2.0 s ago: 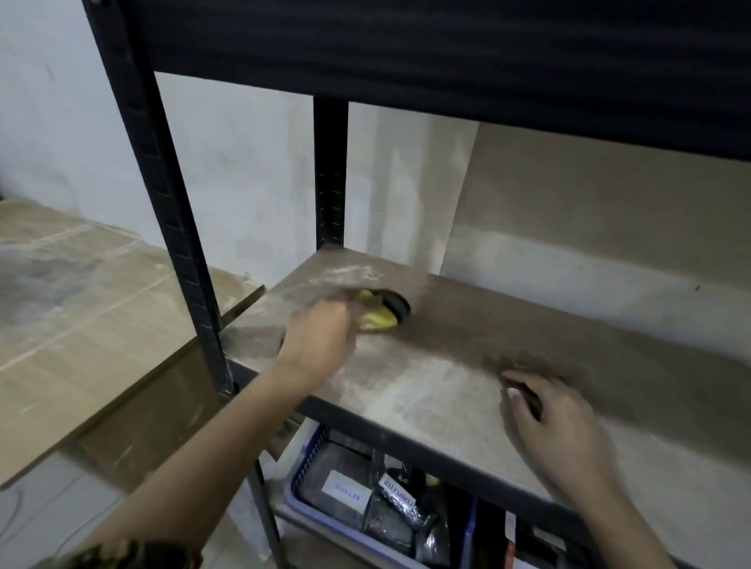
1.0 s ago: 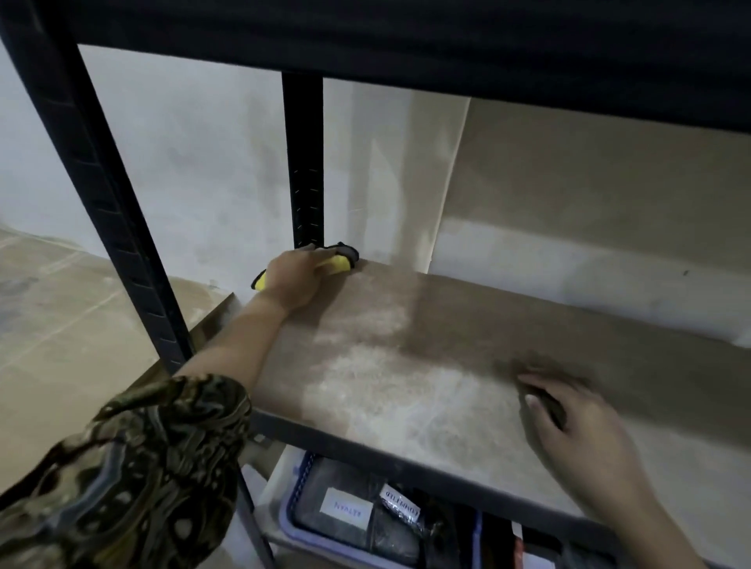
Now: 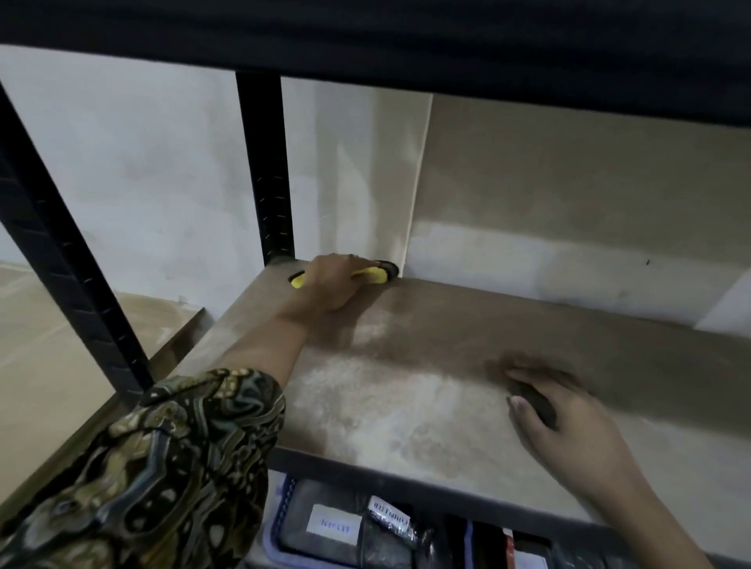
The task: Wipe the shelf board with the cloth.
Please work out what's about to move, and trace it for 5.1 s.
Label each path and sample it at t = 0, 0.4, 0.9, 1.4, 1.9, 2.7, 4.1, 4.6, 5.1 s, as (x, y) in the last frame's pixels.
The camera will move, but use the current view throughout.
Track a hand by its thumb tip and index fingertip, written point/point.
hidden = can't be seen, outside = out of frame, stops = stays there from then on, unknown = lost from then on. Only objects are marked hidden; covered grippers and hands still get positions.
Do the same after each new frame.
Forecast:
yellow cloth with black trim: (349, 275) (416, 365) (259, 336) (243, 329) (382, 423) (400, 356) (346, 362) (501, 495) (329, 357)
left hand: (374, 271)/(370, 262) (442, 365)/(443, 354) (285, 328)/(278, 314) (249, 319)/(249, 299) (422, 416)/(416, 383) (437, 355)/(425, 348) (370, 354)/(363, 332) (544, 494)/(543, 450) (379, 373)/(358, 332)
right hand: (512, 398)/(504, 372) (512, 399)/(508, 376) (531, 426)/(517, 397) (551, 424)/(541, 394) (563, 426)/(559, 398) (569, 424)/(562, 398) (576, 424)/(565, 399) stops

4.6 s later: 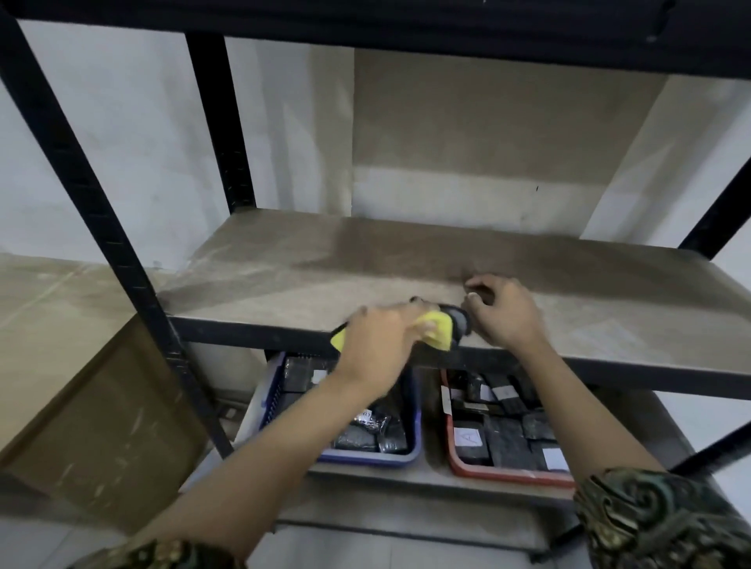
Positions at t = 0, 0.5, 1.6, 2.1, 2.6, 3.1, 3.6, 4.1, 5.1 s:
yellow cloth with black trim: (405, 328) (286, 265) (233, 258) (222, 244) (321, 275) (402, 263) (421, 282) (480, 253) (546, 243)
left hand: (429, 320)/(433, 299) (325, 272)/(308, 248) (251, 254)/(245, 245) (229, 241)/(241, 217) (325, 265)/(320, 264) (354, 229)/(351, 245) (322, 271)/(320, 249) (315, 269)/(318, 249) (316, 268)/(320, 248)
right hand: (471, 296)/(465, 285) (467, 296)/(463, 283) (395, 270)/(389, 262) (394, 268)/(389, 261) (393, 259)/(387, 251) (413, 228)/(416, 198) (387, 277)/(425, 242) (483, 246)/(477, 222) (534, 244)/(543, 239)

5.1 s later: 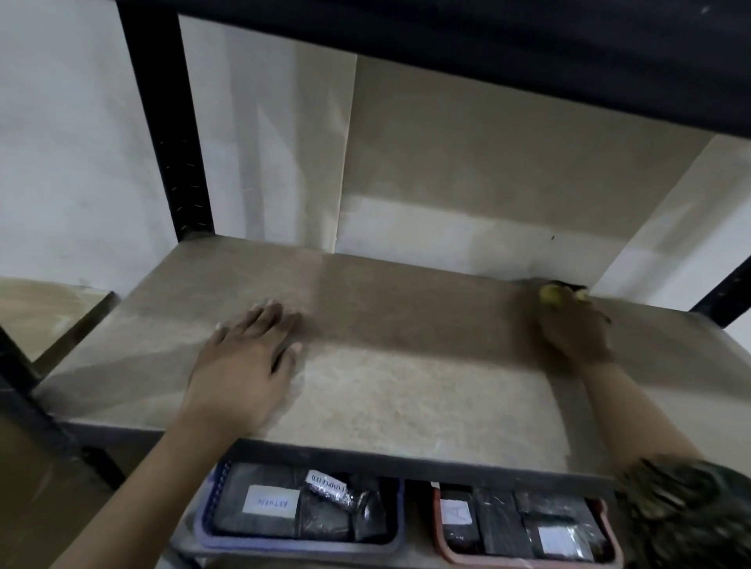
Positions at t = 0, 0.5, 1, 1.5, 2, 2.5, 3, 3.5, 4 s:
yellow cloth with black trim: (563, 305) (371, 337) (298, 366) (308, 361) (355, 355) (510, 360) (537, 407) outside (670, 390)
left hand: (292, 342)/(297, 306) (285, 334)/(296, 307) (227, 328)/(243, 304) (222, 329)/(241, 306) (227, 331)/(244, 308) (230, 329)/(241, 308) (296, 338)/(297, 308) (526, 389)/(499, 349) (507, 374)/(500, 348)
right hand: (551, 306)/(558, 298) (392, 354)/(362, 322) (310, 389)/(286, 350) (314, 388)/(292, 356) (355, 381)/(344, 346) (494, 374)/(501, 352) (548, 440)/(533, 365) outside (696, 422)/(662, 374)

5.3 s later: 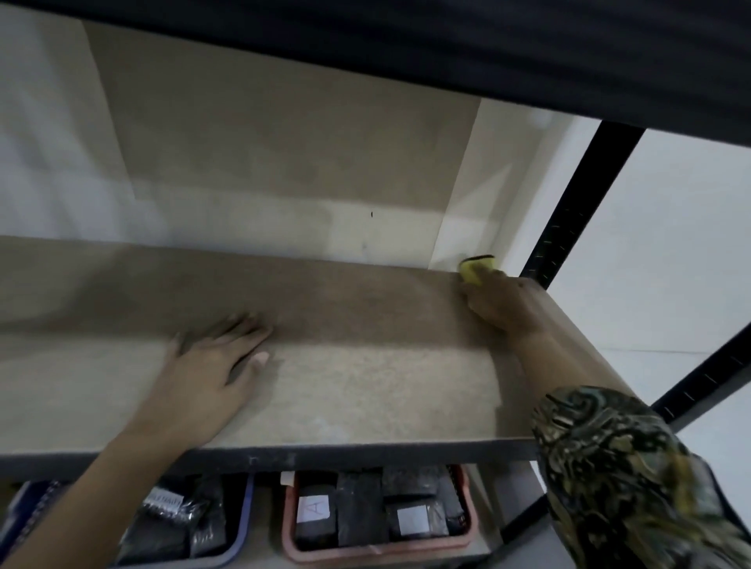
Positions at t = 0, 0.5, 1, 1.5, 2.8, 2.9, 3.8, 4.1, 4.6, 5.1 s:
yellow cloth with black trim: (481, 277) (465, 281) (351, 286) (463, 311) (133, 421) (147, 423) (431, 346) (575, 353) (413, 331) (520, 296)
left hand: (261, 352)/(275, 320) (257, 348)/(273, 321) (257, 351)/(275, 320) (130, 352)/(145, 314) (118, 345)/(138, 314) (118, 344)/(140, 313) (144, 345)/(154, 319) (227, 358)/(231, 321) stops
right hand: (468, 285)/(477, 275) (474, 295)/(460, 264) (355, 300)/(343, 282) (455, 304)/(453, 284) (159, 452)/(116, 418) (187, 443)/(130, 412) (436, 364)/(415, 319) (554, 355)/(570, 338) (426, 368)/(408, 319) (509, 299)/(513, 287)

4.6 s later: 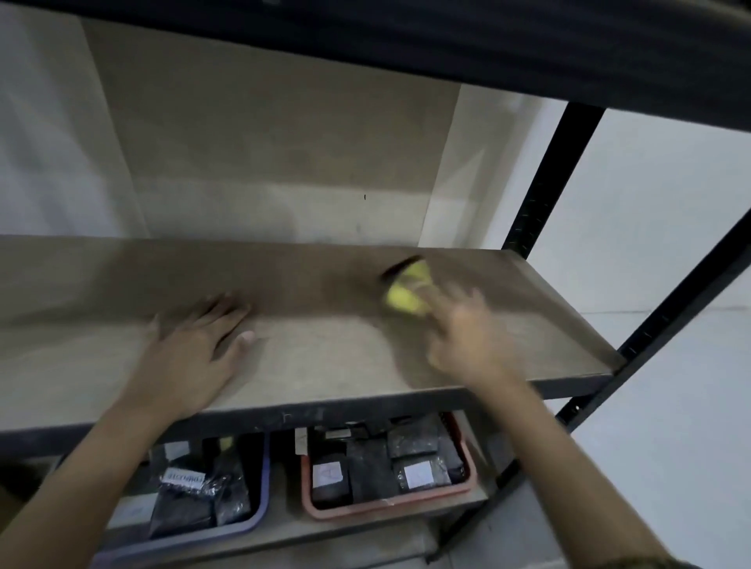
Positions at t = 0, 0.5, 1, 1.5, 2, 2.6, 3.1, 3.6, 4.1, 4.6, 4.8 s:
yellow cloth with black trim: (417, 296) (504, 265) (321, 306) (436, 287) (259, 261) (266, 323) (341, 269) (142, 262) (43, 402) (260, 325) outside
left hand: (250, 330)/(253, 299) (249, 331)/(252, 299) (243, 325)/(253, 299) (101, 332)/(103, 305) (69, 331)/(87, 300) (56, 329)/(77, 300) outside outside outside stops
right hand: (430, 327)/(411, 286) (494, 267)/(496, 258) (330, 314)/(303, 289) (430, 280)/(439, 267) (250, 264)/(247, 242) (266, 335)/(256, 313) (337, 266)/(337, 266) (141, 268)/(134, 248) (52, 410)/(4, 389) (246, 338)/(270, 327) outside

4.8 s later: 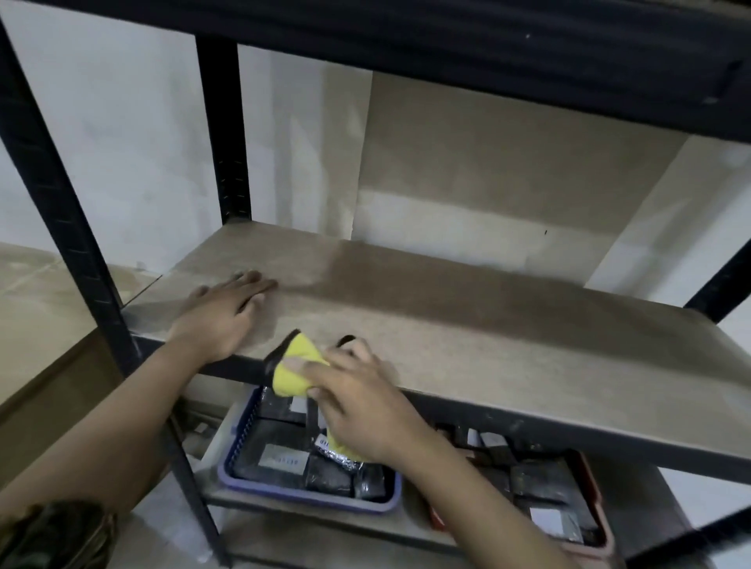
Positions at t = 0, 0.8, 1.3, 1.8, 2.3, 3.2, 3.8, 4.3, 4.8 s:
yellow cloth with black trim: (310, 375) (366, 334) (351, 277) (230, 247) (224, 232) (291, 229) (333, 300) (335, 287) (239, 229)
left hand: (258, 291)/(275, 277) (310, 281)/(311, 271) (360, 291)/(361, 272) (269, 254)/(261, 234) (247, 232)/(248, 223) (318, 235)/(316, 227) (362, 307)/(370, 289) (371, 291)/(375, 273) (255, 228)/(261, 222)
right hand: (312, 387)/(287, 358) (403, 301)/(403, 278) (436, 318)/(431, 301) (427, 325)/(426, 305) (427, 326)/(425, 309) (426, 323)/(424, 306) (426, 324)/(423, 307) (443, 331)/(446, 310) (445, 334)/(447, 313)

